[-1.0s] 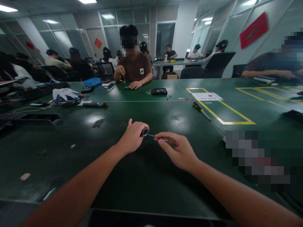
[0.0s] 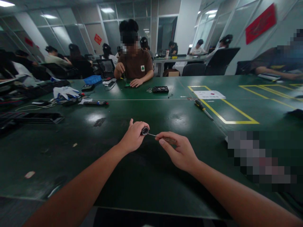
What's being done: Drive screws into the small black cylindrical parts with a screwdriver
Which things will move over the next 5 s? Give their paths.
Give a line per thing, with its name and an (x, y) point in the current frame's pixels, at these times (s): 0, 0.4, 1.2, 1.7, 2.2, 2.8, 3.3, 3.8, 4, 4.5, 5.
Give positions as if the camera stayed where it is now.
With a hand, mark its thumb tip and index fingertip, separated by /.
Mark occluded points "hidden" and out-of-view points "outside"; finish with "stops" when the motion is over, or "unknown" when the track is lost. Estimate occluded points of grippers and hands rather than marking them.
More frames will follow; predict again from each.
amber-handled screwdriver: (162, 138) (161, 142) (164, 139) (160, 148) (162, 142) (161, 143) (153, 145) (149, 152) (149, 152) (152, 149) (153, 148)
right hand: (160, 140)/(155, 138) (159, 143)/(153, 140) (161, 140)/(157, 139) (159, 152)/(148, 148) (159, 145)/(154, 143) (158, 146)/(152, 144) (156, 156)/(148, 143) (148, 171)/(142, 153) (146, 173)/(141, 154) (152, 164)/(145, 151) (155, 162)/(146, 150)

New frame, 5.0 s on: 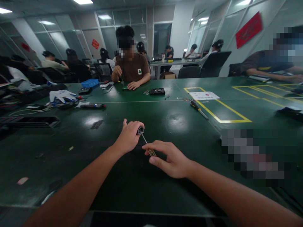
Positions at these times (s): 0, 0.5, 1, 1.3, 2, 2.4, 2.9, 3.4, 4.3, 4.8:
amber-handled screwdriver: (149, 147) (149, 145) (149, 145) (150, 142) (156, 134) (158, 136) (155, 141) (161, 135) (159, 139) (161, 137)
right hand: (150, 160)/(142, 149) (152, 155)/(143, 147) (151, 154)/(143, 146) (153, 146)/(144, 141) (155, 137)/(153, 133) (157, 138)/(154, 135) (154, 144)/(151, 142) (159, 137)/(154, 134) (156, 140)/(152, 139) (158, 139)/(155, 135)

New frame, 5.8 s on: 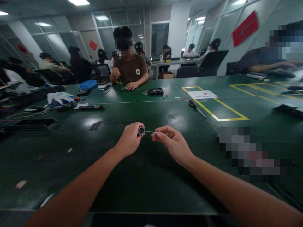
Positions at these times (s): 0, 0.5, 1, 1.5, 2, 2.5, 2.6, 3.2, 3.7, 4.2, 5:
right hand: (157, 133)/(156, 131) (161, 129)/(160, 129) (158, 133)/(157, 132) (157, 134)/(156, 133) (157, 133)/(156, 133) (155, 136)/(154, 134) (155, 135)/(154, 134) (161, 126)/(161, 129) (156, 136)/(155, 135) (156, 135)/(156, 134) (155, 140)/(154, 139)

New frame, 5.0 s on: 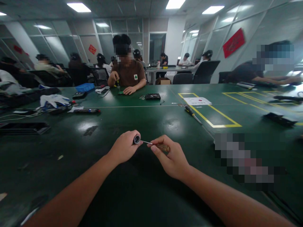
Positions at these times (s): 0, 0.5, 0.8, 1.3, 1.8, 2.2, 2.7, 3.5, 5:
amber-handled screwdriver: (155, 145) (153, 147) (153, 147) (154, 145) (155, 144) (154, 145) (154, 145) (154, 138) (153, 141)
right hand: (151, 147)/(150, 146) (151, 148)/(149, 147) (150, 149)/(148, 147) (151, 147)/(150, 146) (151, 146)/(151, 145) (151, 147)/(149, 144) (150, 147)/(148, 145) (154, 137)/(152, 137) (151, 144)/(147, 141)

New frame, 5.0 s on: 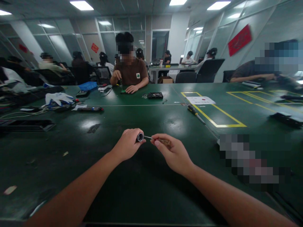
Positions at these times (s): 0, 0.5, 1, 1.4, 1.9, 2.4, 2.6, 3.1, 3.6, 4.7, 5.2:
amber-handled screwdriver: (157, 139) (156, 144) (155, 144) (155, 145) (155, 146) (155, 147) (155, 147) (155, 146) (145, 155) stops
right hand: (155, 142)/(150, 139) (154, 145)/(149, 143) (154, 146)/(148, 145) (153, 147)/(149, 146) (153, 150)/(148, 147) (153, 150)/(148, 147) (153, 152)/(147, 148) (153, 151)/(147, 148) (145, 173)/(136, 157) (141, 179)/(133, 160) (142, 178)/(135, 162)

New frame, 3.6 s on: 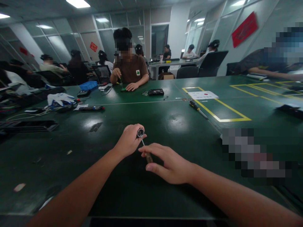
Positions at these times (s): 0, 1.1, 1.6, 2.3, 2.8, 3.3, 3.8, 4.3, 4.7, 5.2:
amber-handled screwdriver: (146, 151) (144, 153) (145, 153) (146, 150) (144, 153) (146, 150) (150, 144) (158, 140) (160, 132) (159, 135)
left hand: (145, 134)/(143, 133) (144, 133)/(142, 131) (143, 133)/(142, 130) (143, 133)/(142, 133) (142, 131)/(141, 129) (142, 132)/(141, 130) (142, 132)/(141, 132) (145, 139)/(144, 137) (146, 139)/(145, 138) (144, 141)/(143, 139)
right hand: (146, 168)/(138, 153) (143, 174)/(134, 156) (144, 173)/(137, 158) (147, 166)/(137, 152) (143, 174)/(137, 158) (147, 164)/(139, 153) (151, 154)/(143, 145) (155, 139)/(150, 138) (163, 127)/(159, 129) (157, 132)/(154, 132)

